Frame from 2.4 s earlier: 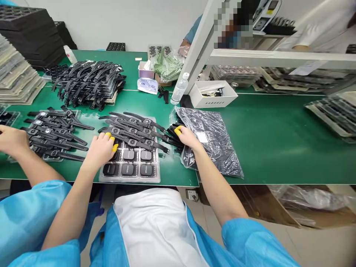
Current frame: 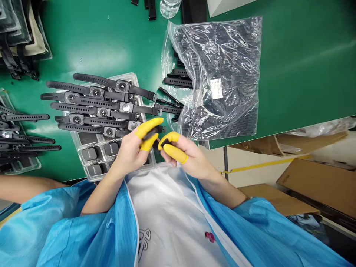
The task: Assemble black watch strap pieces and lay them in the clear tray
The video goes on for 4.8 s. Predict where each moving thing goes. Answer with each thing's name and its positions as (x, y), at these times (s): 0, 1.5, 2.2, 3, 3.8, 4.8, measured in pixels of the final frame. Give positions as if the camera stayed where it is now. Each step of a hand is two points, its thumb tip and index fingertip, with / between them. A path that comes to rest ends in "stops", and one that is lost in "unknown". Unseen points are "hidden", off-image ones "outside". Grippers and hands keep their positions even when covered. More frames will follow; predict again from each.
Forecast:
black smartwatch: (155, 131) (155, 145) (87, 141) stops
black smartwatch: hidden hidden hidden (136, 146) (149, 152) (151, 149)
black watch strap pieces: (165, 143) (166, 147) (68, 139) (66, 136) stops
black watch strap pieces: hidden hidden hidden (184, 81) (155, 158) (164, 158)
left hand: (152, 136)/(158, 122) (155, 156)/(162, 131) (72, 139)/(67, 138) (134, 154)/(136, 154) (146, 155)/(160, 142) (150, 158)/(157, 139)
right hand: (165, 146)/(166, 149) (161, 151)/(161, 149) (112, 144)/(111, 144) (185, 83)/(179, 78) (154, 163)/(155, 164) (156, 150)/(158, 157)

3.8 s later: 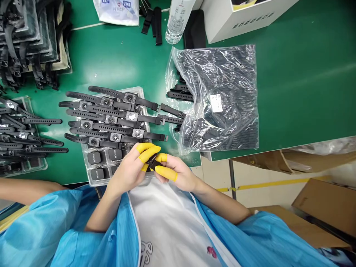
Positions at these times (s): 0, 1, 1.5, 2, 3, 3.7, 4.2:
black smartwatch: (151, 158) (154, 156) (142, 161) (156, 161) (155, 164) (138, 157) (141, 153)
black watch strap pieces: (157, 165) (166, 166) (164, 172) (160, 176) (161, 171) (154, 162) (158, 155)
left hand: (148, 160)/(162, 149) (151, 164)/(160, 146) (144, 162)/(140, 157) (152, 165)/(162, 150) (155, 171)/(164, 153) (119, 160)/(128, 156) (120, 163)/(120, 160)
right hand: (156, 169)/(157, 170) (158, 156)/(159, 164) (156, 164)/(155, 170) (159, 167)/(161, 171) (159, 163)/(159, 169) (164, 163)/(162, 165) (174, 128)/(172, 120)

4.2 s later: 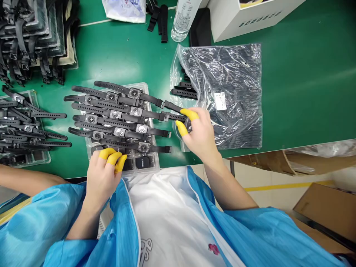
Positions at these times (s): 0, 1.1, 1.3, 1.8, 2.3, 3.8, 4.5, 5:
black smartwatch: hidden (115, 152) (148, 151) (154, 156) (149, 153) (126, 150) (152, 158) (154, 159)
black watch strap pieces: (181, 118) (211, 113) (162, 157) (161, 162) (164, 154) (146, 158) (158, 171) (158, 174)
left hand: (123, 158)/(123, 154) (121, 157)/(121, 147) (145, 156)/(152, 143) (148, 160)/(163, 147) (144, 160)/(156, 145) (131, 152)/(128, 148) (147, 163)/(161, 149) (147, 164)/(161, 150)
right hand: (178, 125)/(176, 116) (202, 120)/(196, 118) (166, 161)/(162, 160) (161, 162)/(158, 165) (163, 154)/(163, 160) (156, 162)/(157, 171) (158, 164)/(160, 169) (157, 164)/(160, 170)

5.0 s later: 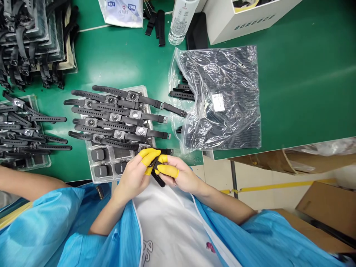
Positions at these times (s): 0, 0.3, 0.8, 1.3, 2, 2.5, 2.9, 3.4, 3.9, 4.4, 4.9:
black smartwatch: (154, 161) (156, 161) (154, 163) (151, 165) (121, 153) stops
black smartwatch: (98, 154) (98, 154) (98, 154) (98, 154) (98, 156) (99, 156) (98, 157) (147, 155) (149, 156) (149, 158) (144, 159)
black watch strap pieces: (159, 177) (160, 170) (158, 175) (152, 179) (105, 150) (97, 148) stops
black watch strap pieces: hidden hidden hidden hidden hidden (171, 109) (190, 111) (156, 160) (157, 158) (158, 160) (158, 161)
left hand: (147, 166)/(161, 152) (152, 169)/(163, 152) (153, 172)/(162, 154) (149, 173)/(157, 155) (98, 153)/(103, 149) (96, 168)/(97, 170) (95, 166)/(96, 168) (144, 160)/(156, 146) (145, 161)/(154, 146) (149, 165)/(156, 150) (148, 165)/(150, 150)
right hand: (157, 166)/(160, 172) (159, 162)/(160, 168) (158, 161)/(159, 167) (152, 165)/(154, 171) (140, 158)/(143, 160) (168, 110)/(168, 105) (186, 111)/(190, 109) (152, 164)/(152, 167) (155, 158)/(157, 164) (156, 158)/(158, 163) (155, 162)/(153, 163)

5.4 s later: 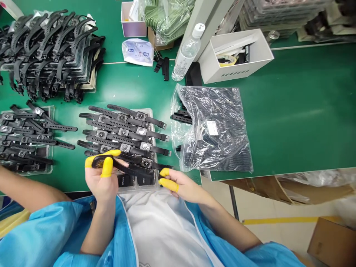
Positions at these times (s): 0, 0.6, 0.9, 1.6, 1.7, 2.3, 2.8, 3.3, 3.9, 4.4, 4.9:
black smartwatch: (102, 161) (154, 173) (156, 175) (152, 179) (150, 180) (106, 171) (104, 167) stops
black smartwatch: (145, 179) (145, 179) (145, 179) (145, 179) (145, 179) (145, 179) (145, 179) (150, 181) (146, 175) (156, 159) (153, 164)
black watch strap pieces: (131, 171) (159, 186) (160, 186) (157, 192) (155, 196) (93, 170) (87, 162) stops
black watch strap pieces: hidden hidden hidden hidden hidden hidden hidden (185, 149) (186, 139) (163, 171) (160, 171)
left hand: (115, 160)/(113, 156) (147, 177)/(160, 163) (153, 183)/(163, 165) (150, 187)/(159, 172) (147, 188)/(156, 171) (80, 175)/(90, 172) (134, 190)/(133, 190) (142, 185)/(143, 187) (148, 177)/(149, 172) (151, 165)/(161, 154) (148, 168)/(159, 155)
right hand: (158, 179)/(161, 184) (158, 177)/(158, 182) (160, 175)/(160, 180) (153, 179)/(154, 184) (152, 181)/(152, 185) (128, 174)/(129, 173) (168, 150)/(167, 143) (182, 151)/(180, 148) (181, 140)/(180, 138) (163, 167)/(161, 169) (158, 168)/(159, 171)

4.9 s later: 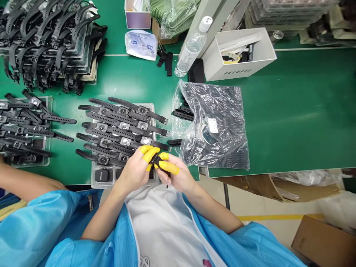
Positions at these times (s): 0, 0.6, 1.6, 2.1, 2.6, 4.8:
black smartwatch: (154, 158) (153, 164) (149, 163) (156, 167) (154, 172) (144, 169)
black watch strap pieces: (161, 165) (162, 170) (154, 179) (160, 177) (159, 177) (160, 174)
left hand: (148, 162)/(160, 150) (149, 172)/(156, 158) (143, 166)/(151, 154) (150, 175)/(161, 158) (151, 182)/(157, 168) unknown
right hand: (159, 162)/(159, 165) (155, 165)/(157, 170) (157, 170)/(158, 174) (157, 169)/(157, 173) (154, 173)/(154, 178) (184, 80)/(191, 70)

